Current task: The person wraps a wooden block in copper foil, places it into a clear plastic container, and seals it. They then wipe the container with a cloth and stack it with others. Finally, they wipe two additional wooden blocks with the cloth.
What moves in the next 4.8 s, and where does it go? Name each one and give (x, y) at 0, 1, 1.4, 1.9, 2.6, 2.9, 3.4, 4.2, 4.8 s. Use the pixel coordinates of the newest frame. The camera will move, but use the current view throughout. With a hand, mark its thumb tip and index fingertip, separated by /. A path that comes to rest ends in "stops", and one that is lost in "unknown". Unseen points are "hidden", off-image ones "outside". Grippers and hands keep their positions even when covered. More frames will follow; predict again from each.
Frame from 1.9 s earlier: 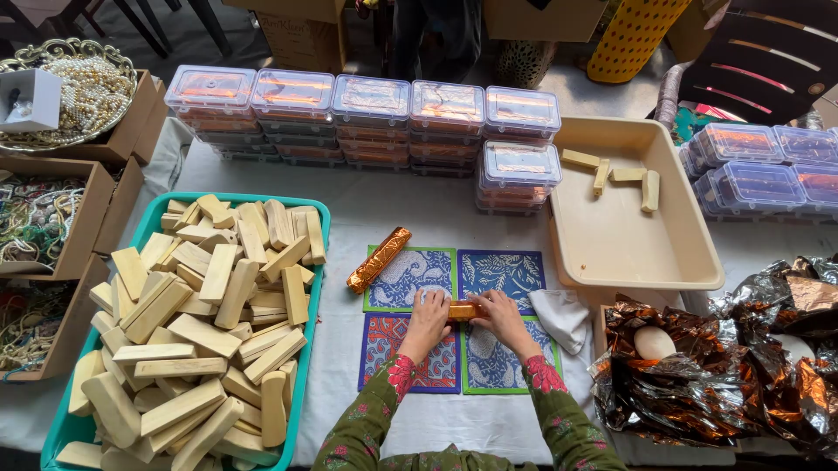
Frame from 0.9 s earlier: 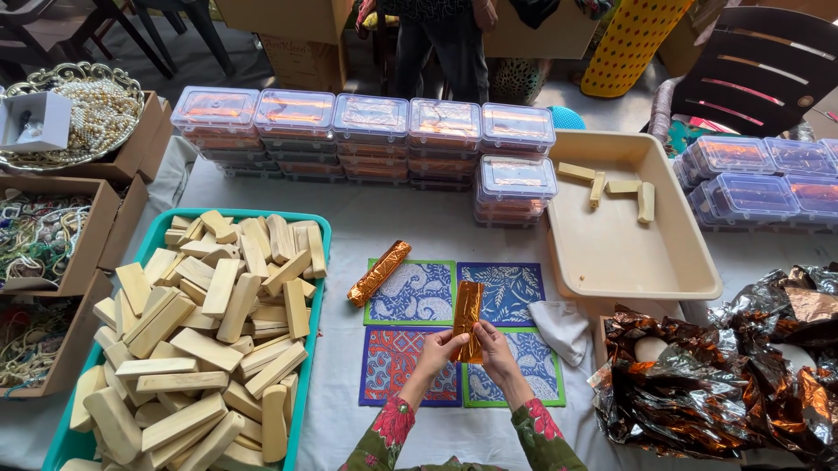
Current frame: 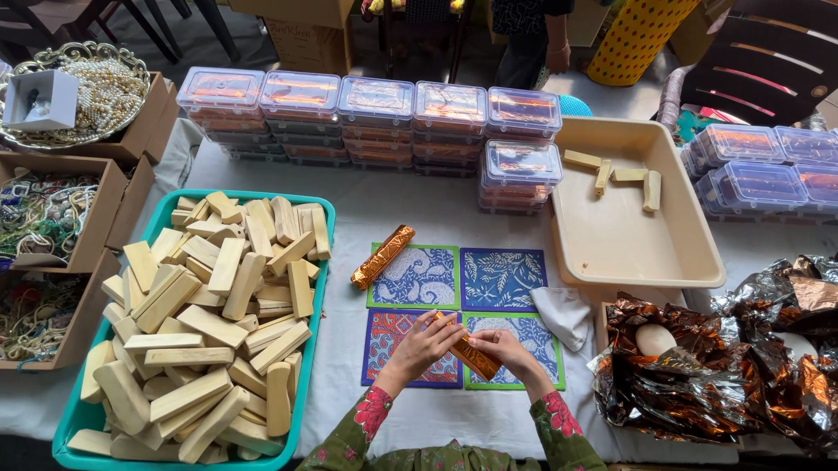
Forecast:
copper foil-wrapped block: (465, 348) (459, 338) (448, 338) (434, 342) (439, 340) (439, 341) (440, 342) (431, 319) (422, 308)
left hand: (443, 345)/(463, 327) (450, 353)/(449, 324) (443, 358)/(436, 325) (428, 362)/(419, 336) (428, 361)/(414, 327) (427, 361)/(417, 333) (435, 372)/(415, 328) (416, 339)/(411, 314) (405, 330)/(396, 319)
right hand: (471, 341)/(466, 343) (470, 352)/(468, 317) (464, 351)/(467, 315) (451, 355)/(444, 319) (456, 354)/(453, 322) (457, 353)/(453, 324) (456, 356)/(454, 327) (447, 316)/(445, 303) (438, 303)/(437, 285)

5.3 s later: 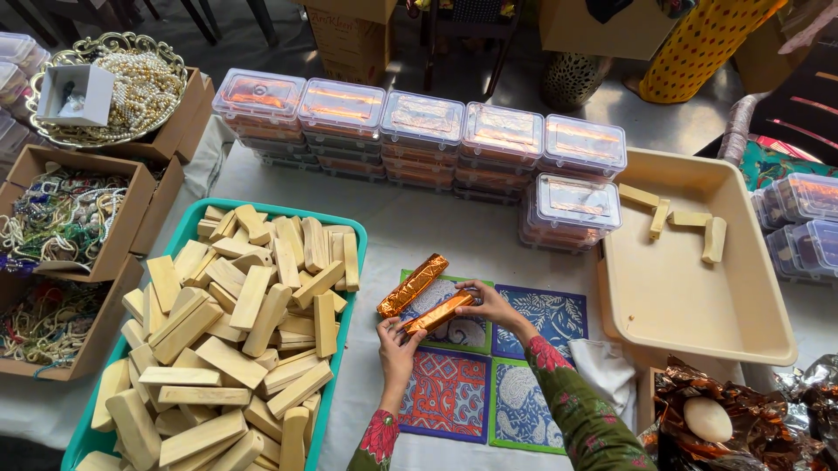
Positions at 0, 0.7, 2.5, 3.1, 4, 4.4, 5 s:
copper foil-wrapped block: (439, 313) (429, 290) (432, 301) stops
clear plastic container with hinged lid: hidden hidden hidden hidden hidden outside (523, 386)
left hand: (425, 331)/(400, 318) (410, 306)/(375, 307) (508, 452)/(506, 419) (509, 450)/(508, 421) (514, 452)/(510, 422) (512, 448)/(508, 417) (455, 414)/(441, 387)
right hand: (457, 311)/(456, 286) (438, 282)/(456, 253) outside unknown

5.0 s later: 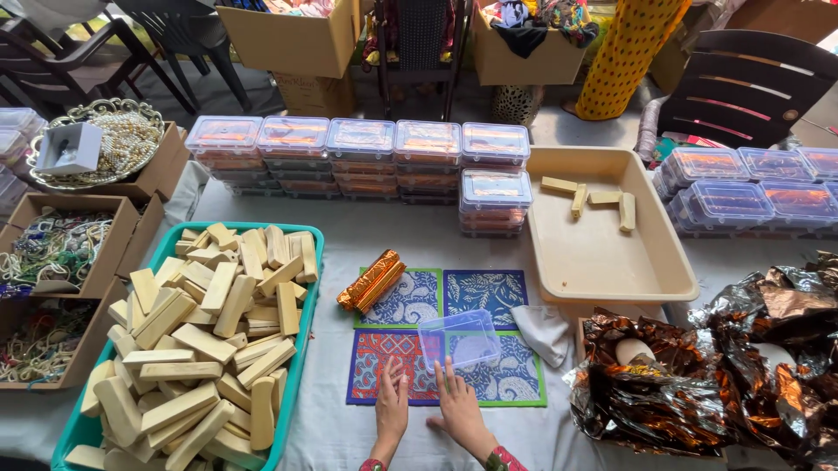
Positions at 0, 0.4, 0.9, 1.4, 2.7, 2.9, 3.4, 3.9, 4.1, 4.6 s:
clear plastic container with hinged lid: (460, 340) (457, 335) (446, 333) (444, 333) (443, 317) stops
white cloth: (543, 332) (543, 332) (543, 332) (543, 332) (543, 332) (543, 332) (543, 332) (543, 332) (543, 332) (481, 298)
left hand: (405, 376)/(392, 356) (438, 377)/(435, 343) (429, 363)/(429, 343) (430, 370)/(430, 345) (436, 316)/(422, 282) (439, 325)/(423, 289) (439, 343)/(412, 307) (434, 351)/(406, 317) stops
right hand: (426, 416)/(436, 356) (450, 374)/(455, 344) (465, 360)/(460, 336) (462, 361)/(460, 347) (455, 370)/(455, 344) (455, 369)/(455, 343) (457, 370)/(457, 344) (483, 351)/(504, 327) (519, 346)/(531, 328) (502, 315)/(503, 300)

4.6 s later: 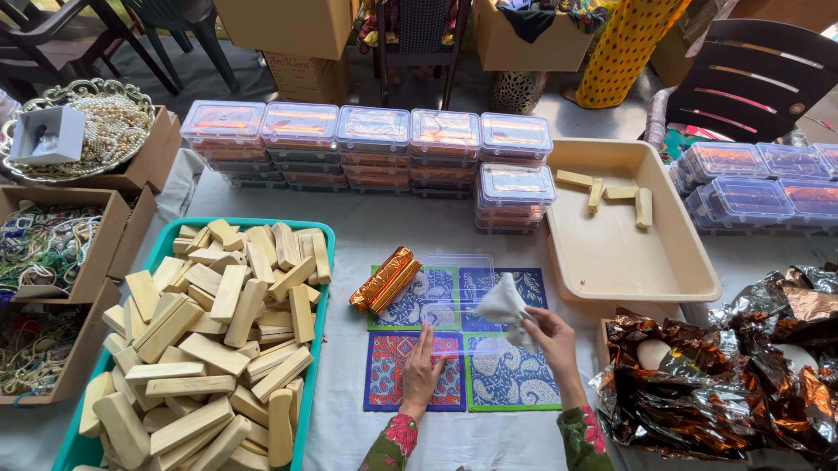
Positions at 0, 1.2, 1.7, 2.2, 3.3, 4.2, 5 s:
white cloth: (504, 305) (467, 321) (462, 322) (464, 322) (466, 322) (434, 337) (438, 340)
right hand: (526, 322)/(527, 307) (465, 338)/(472, 314) (462, 339)/(468, 315) (464, 339)/(472, 315) (466, 337)/(472, 315) (440, 343)/(429, 333) (449, 343)/(440, 335)

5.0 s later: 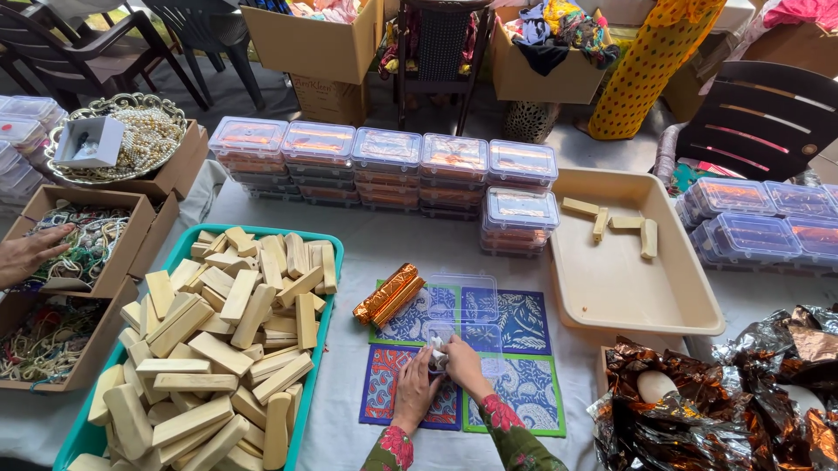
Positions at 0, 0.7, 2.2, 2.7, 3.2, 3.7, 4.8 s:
white cloth: (439, 353) (461, 349) (437, 340) (472, 338) (471, 352) (436, 341) (439, 354)
right hand: (449, 358)/(441, 350) (469, 351)/(468, 339) (440, 347)/(435, 327) (468, 354)/(484, 337) (473, 354)/(480, 357) (437, 344)/(443, 332) (441, 344)/(434, 335)

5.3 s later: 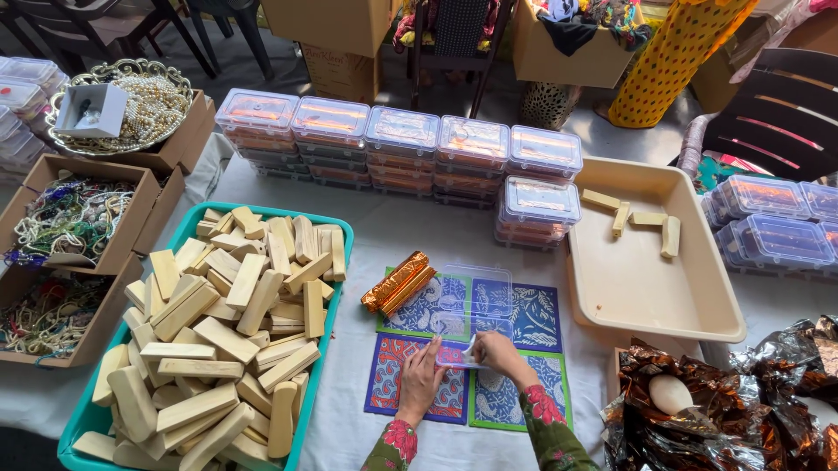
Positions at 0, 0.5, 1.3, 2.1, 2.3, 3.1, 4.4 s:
white cloth: (473, 351) (459, 348) (463, 331) (474, 354) (460, 353) (582, 348) (574, 358)
left hand: (450, 367)/(439, 335) (450, 366)/(439, 335) (450, 367)/(439, 335) (449, 368)/(438, 335) (450, 368)/(438, 336) (450, 369)/(439, 337) (413, 296)/(412, 276)
right hand: (480, 357)/(479, 359) (465, 353)/(455, 351) (462, 345)/(462, 323) (478, 356)/(478, 348) (463, 355)/(457, 351) (538, 367)/(548, 342) (463, 362)/(464, 345)

